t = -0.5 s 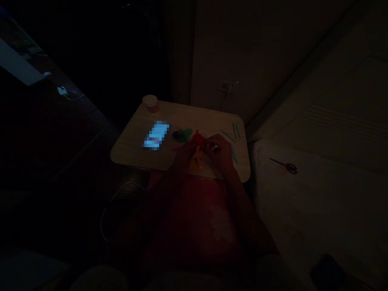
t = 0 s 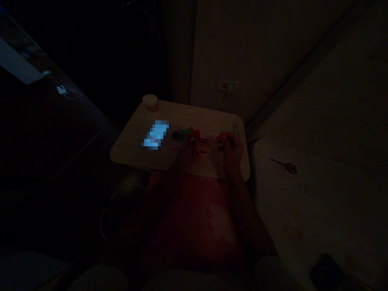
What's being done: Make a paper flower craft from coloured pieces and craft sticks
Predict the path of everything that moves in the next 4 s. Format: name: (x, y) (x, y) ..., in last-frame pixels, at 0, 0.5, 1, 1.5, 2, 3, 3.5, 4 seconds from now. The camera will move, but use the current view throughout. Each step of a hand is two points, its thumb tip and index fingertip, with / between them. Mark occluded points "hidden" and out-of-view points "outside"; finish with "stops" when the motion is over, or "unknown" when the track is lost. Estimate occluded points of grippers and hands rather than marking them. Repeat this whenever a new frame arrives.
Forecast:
left hand: (200, 136)/(200, 135) (208, 145)/(203, 137) (211, 148)/(208, 143) (210, 145)/(207, 144) (212, 145)/(206, 148) (206, 140)/(202, 144) stops

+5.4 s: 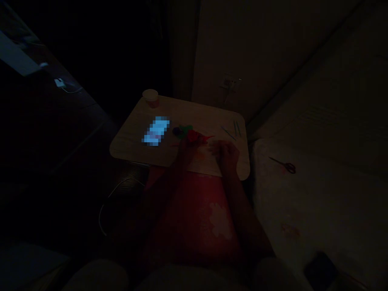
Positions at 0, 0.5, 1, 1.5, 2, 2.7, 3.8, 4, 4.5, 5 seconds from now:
red paper flower with yellow stem: (194, 139) (194, 140) (194, 140) (195, 140) (195, 140) (198, 141) (197, 142) (196, 141) (198, 146) (198, 148)
left hand: (204, 136)/(201, 139) (205, 136)/(201, 138) (204, 136)/(201, 139) (203, 136)/(201, 140) (204, 136)/(201, 140) (207, 140)/(203, 143) (202, 147)/(203, 146) (206, 144)/(202, 146) (205, 142)/(203, 143) (203, 147)/(204, 146)
right hand: (221, 142)/(219, 142) (221, 143)/(220, 139) (219, 143)/(219, 148) (220, 143)/(217, 144) (218, 144)/(215, 146) (212, 141)/(209, 130) (204, 146)/(197, 142) (217, 138)/(211, 131) (209, 145)/(208, 145) (226, 137)/(227, 143)

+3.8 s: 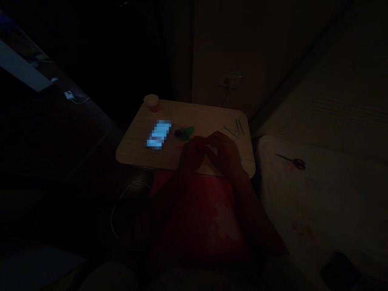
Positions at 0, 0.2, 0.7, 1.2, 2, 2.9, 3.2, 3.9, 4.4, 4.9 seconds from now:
red paper flower with yellow stem: (199, 143) (198, 142) (200, 147) (199, 149) (207, 141) (209, 143) (209, 147) (204, 143) (207, 144) (213, 148)
left hand: (205, 147)/(206, 147) (208, 144)/(205, 146) (207, 143)/(205, 143) (205, 148)/(207, 147) (213, 144)/(207, 142) (213, 146)/(210, 143) (213, 152)/(207, 148) (209, 140)/(209, 138) (212, 149)/(211, 140) (203, 147)/(205, 141)
right hand: (206, 146)/(199, 143) (218, 138)/(212, 131) (211, 145)/(211, 145) (227, 136)/(229, 142) (218, 143)/(218, 143) (213, 144)/(215, 143) (211, 148)/(213, 146) (220, 142)/(219, 137) (219, 147)/(219, 150) (223, 150)/(223, 154)

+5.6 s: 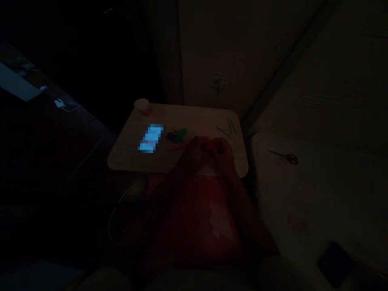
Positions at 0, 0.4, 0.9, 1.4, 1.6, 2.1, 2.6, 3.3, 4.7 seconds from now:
left hand: (208, 151)/(209, 144) (208, 151)/(209, 148) (177, 134)/(177, 136) (200, 150)/(200, 145) (206, 152)/(206, 151) (184, 141)/(186, 152) (201, 148)/(204, 152) (204, 148)/(199, 157) (203, 151)/(200, 154)
right hand: (209, 146)/(213, 143) (207, 146)/(210, 148) (233, 140)/(229, 144) (206, 149)/(207, 146) (205, 150)/(205, 154) (232, 143)/(226, 152) (205, 150)/(207, 148) (204, 152)/(203, 154) (223, 145)/(221, 146)

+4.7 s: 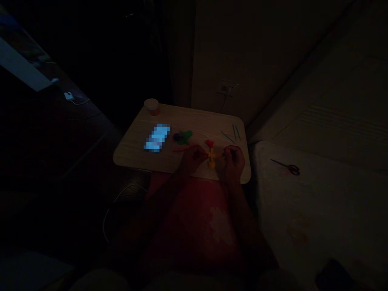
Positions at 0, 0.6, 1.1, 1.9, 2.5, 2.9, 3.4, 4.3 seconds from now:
red paper flower with yellow stem: (210, 153) (211, 152) (211, 152) (211, 152) (212, 143) (215, 145) (217, 143) (209, 150)
left hand: (208, 154)/(204, 157) (205, 152)/(205, 156) (204, 148)/(208, 150) (209, 145)/(208, 148) (209, 143)/(209, 141) (212, 146)/(210, 146) (213, 144)/(213, 144) (202, 140)/(198, 139)
right hand: (228, 150)/(226, 151) (220, 147)/(217, 146) (218, 147)/(214, 146) (216, 146)/(214, 145) (216, 142)/(218, 139) (214, 146)/(215, 142) (215, 143)/(218, 143) unknown

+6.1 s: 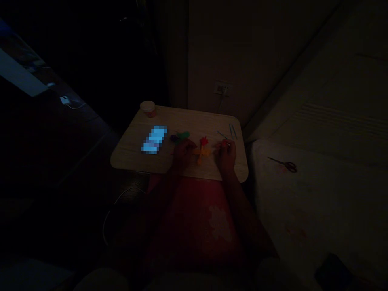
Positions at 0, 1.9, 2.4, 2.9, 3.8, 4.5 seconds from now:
small red paper piece: (224, 145) (220, 145) (220, 143) (209, 152) (203, 157) (204, 153)
left hand: (193, 147)/(195, 149) (190, 149)/(194, 150) (190, 148)/(194, 150) (203, 153)/(204, 146) (203, 154)/(201, 159) (203, 157)/(208, 157)
right hand: (225, 143)/(223, 138) (220, 143)/(213, 146) (218, 144)/(217, 142) (210, 152)/(207, 146) (201, 160)/(200, 156) (208, 153)/(205, 155)

